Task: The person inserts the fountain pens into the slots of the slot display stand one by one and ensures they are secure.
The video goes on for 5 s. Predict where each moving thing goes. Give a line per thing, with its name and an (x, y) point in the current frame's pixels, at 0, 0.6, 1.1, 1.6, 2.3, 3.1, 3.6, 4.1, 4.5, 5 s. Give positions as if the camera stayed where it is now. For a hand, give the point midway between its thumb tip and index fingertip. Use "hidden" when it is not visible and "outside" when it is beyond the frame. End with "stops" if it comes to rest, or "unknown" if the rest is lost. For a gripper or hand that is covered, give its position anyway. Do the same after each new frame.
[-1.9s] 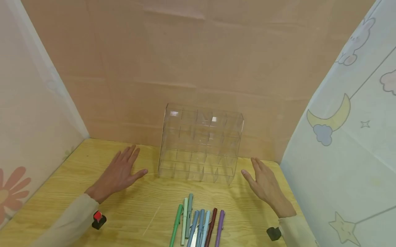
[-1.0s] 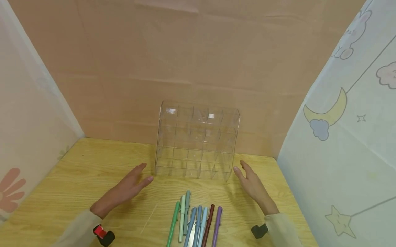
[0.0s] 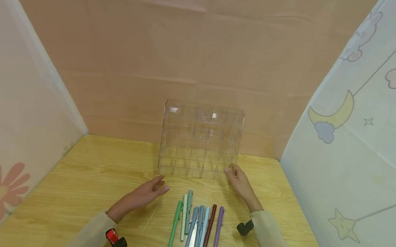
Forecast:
bright green fountain pen: (175, 223) (175, 223) (175, 223) (175, 223) (177, 223) (161, 222) (157, 211) (164, 197) (170, 188) (186, 179)
left hand: (168, 184) (175, 197) (180, 209) (180, 211) (182, 208) (172, 208) (171, 196) (172, 180) (173, 173) (183, 171)

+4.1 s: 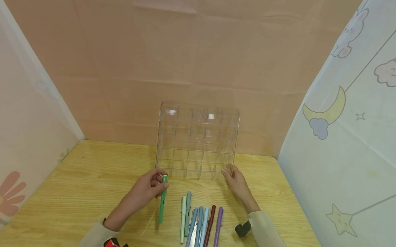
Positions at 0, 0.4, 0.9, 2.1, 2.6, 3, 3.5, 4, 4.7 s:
bright green fountain pen: (163, 199) (168, 190) (183, 181) (202, 166) (208, 166) (213, 169) (214, 170) (217, 170) (218, 170)
left hand: (170, 182) (171, 176) (181, 173) (200, 168) (206, 168) (211, 169) (213, 170) (215, 171) (218, 171)

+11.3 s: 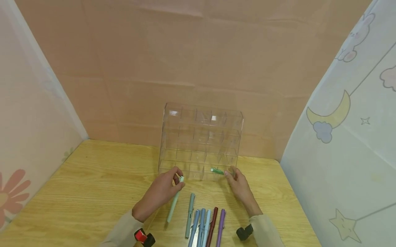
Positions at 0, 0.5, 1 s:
pale mint fountain pen: (175, 200) (181, 191) (184, 182)
left hand: (186, 184) (189, 174) (191, 166)

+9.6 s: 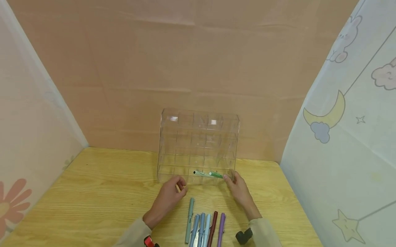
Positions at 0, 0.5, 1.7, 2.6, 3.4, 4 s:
gray-green fountain pen: (189, 220) (189, 220) (189, 220) (189, 218) (185, 213) (184, 203)
left hand: (188, 191) (193, 200) (196, 205) (196, 201) (195, 195) (193, 190)

